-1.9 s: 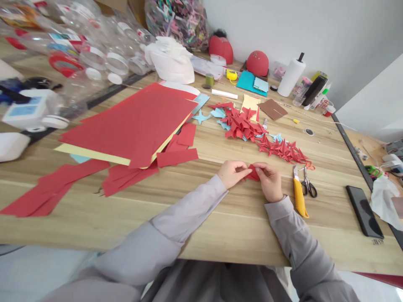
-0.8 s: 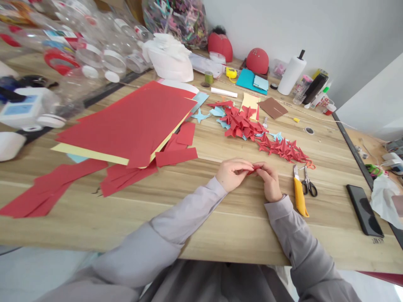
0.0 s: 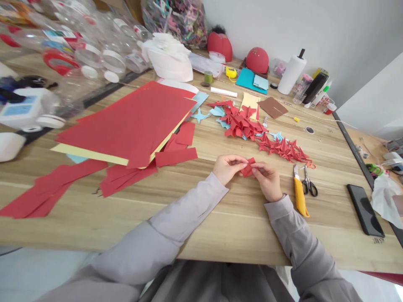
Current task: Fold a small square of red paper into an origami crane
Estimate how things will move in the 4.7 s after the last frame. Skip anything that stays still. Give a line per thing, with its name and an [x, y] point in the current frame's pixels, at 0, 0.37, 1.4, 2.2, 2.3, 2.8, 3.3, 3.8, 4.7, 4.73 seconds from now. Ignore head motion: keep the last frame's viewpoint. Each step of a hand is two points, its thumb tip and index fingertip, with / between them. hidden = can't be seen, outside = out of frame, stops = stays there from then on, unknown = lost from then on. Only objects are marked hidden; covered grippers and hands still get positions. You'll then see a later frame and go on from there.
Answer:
left hand: [250, 164]/[248, 163] [244, 160]/[247, 161] [248, 165]/[252, 163] [252, 165]/[249, 160] [251, 164]/[249, 159] [252, 168]/[251, 159] [254, 169]/[251, 161] [255, 172]/[251, 161] [253, 168]/[249, 162] [252, 168]/[249, 162]
right hand: [252, 169]/[251, 166] [256, 166]/[255, 164] [258, 165]/[257, 162] [255, 168]/[255, 161] [256, 167]/[255, 160] [260, 163]/[257, 160] [260, 163]/[257, 161] [260, 163]/[259, 162] [257, 165]/[257, 162] [257, 166]/[257, 161]

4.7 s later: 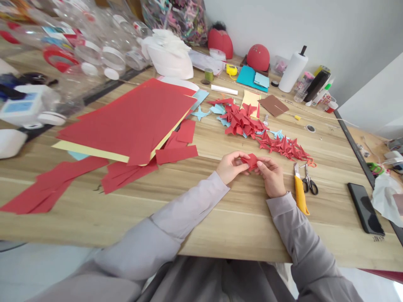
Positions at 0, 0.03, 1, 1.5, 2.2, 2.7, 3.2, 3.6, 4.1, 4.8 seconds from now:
small folded red paper: [251, 163] [251, 163] [250, 165] [249, 164] [251, 166] [251, 167] stops
right hand: [258, 163]/[258, 160] [257, 164]/[257, 159] [254, 168]/[253, 157] [251, 172]/[253, 157] [254, 167]/[254, 162] [255, 166]/[255, 162] [252, 169]/[255, 162] [252, 169]/[253, 164] [255, 168]/[251, 163] [256, 168]/[251, 163]

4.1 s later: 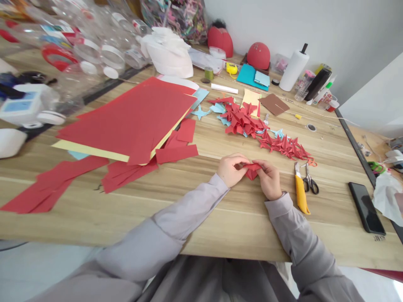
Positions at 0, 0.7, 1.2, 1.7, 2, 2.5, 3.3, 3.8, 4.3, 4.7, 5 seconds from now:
left hand: [247, 166]/[252, 165] [247, 166]/[252, 165] [248, 165]/[251, 165] [248, 166]/[252, 160] [246, 165]/[252, 162] [251, 158]/[253, 162] [254, 163]/[253, 163] [254, 166]/[254, 163] [252, 166]/[252, 163] [257, 175]/[259, 166] [257, 175]/[259, 167]
right hand: [255, 167]/[252, 162] [256, 167]/[252, 163] [256, 168]/[252, 161] [258, 170]/[256, 161] [256, 170]/[254, 163] [256, 163]/[254, 163] [255, 165]/[253, 165] [255, 164]/[253, 165] [253, 168]/[253, 164] [253, 172]/[252, 167] [249, 174]/[248, 170]

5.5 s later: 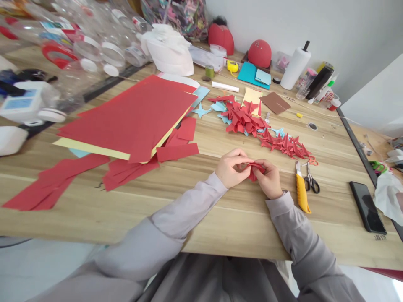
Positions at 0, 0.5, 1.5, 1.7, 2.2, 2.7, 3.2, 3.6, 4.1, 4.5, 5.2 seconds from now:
left hand: [250, 167]/[255, 164] [244, 163]/[254, 162] [257, 166]/[256, 167] [257, 166]/[252, 170] [255, 162]/[244, 175] [255, 166]/[253, 163] [252, 158]/[247, 167] [253, 160]/[251, 162] [253, 161]/[252, 163] [253, 165]/[252, 165] [248, 154]/[249, 159]

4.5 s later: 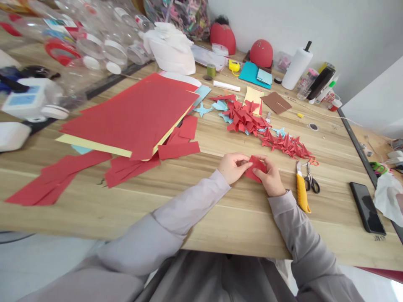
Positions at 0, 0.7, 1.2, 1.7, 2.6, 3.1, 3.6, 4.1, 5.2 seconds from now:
left hand: [253, 164]/[253, 164] [249, 153]/[250, 158] [253, 164]/[252, 162] [249, 158]/[248, 155] [250, 158]/[248, 158] [249, 164]/[254, 164] [250, 159]/[253, 160] [253, 166]/[253, 155] [254, 165]/[253, 161]
right hand: [252, 169]/[254, 158] [251, 171]/[251, 159] [258, 163]/[255, 156] [261, 160]/[255, 159] [256, 163]/[256, 157] [250, 169]/[249, 164] [252, 167]/[253, 162] [256, 164]/[259, 158] [254, 162]/[253, 165]

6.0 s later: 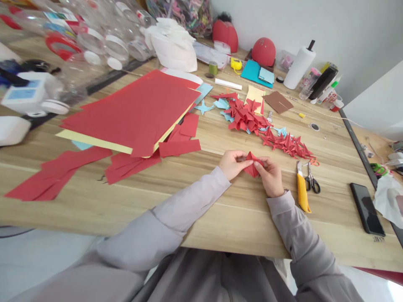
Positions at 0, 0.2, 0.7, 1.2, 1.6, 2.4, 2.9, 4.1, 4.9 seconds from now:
small folded red paper: [251, 165] [252, 166] [253, 168] [252, 170] [250, 171] [250, 167] [249, 169] [248, 170] [246, 172]
left hand: [255, 163]/[255, 159] [255, 163]/[254, 159] [256, 164]/[256, 159] [254, 162]/[257, 162] [251, 162]/[253, 163] [251, 151]/[249, 151] [252, 154]/[250, 153] [256, 159]/[254, 160] [250, 154]/[252, 164]
right hand: [255, 162]/[255, 161] [255, 162]/[255, 163] [257, 163]/[257, 161] [255, 164]/[256, 162] [250, 167]/[252, 163] [252, 166]/[254, 163] [250, 167]/[251, 164] [250, 168]/[251, 165] [250, 168]/[250, 169]

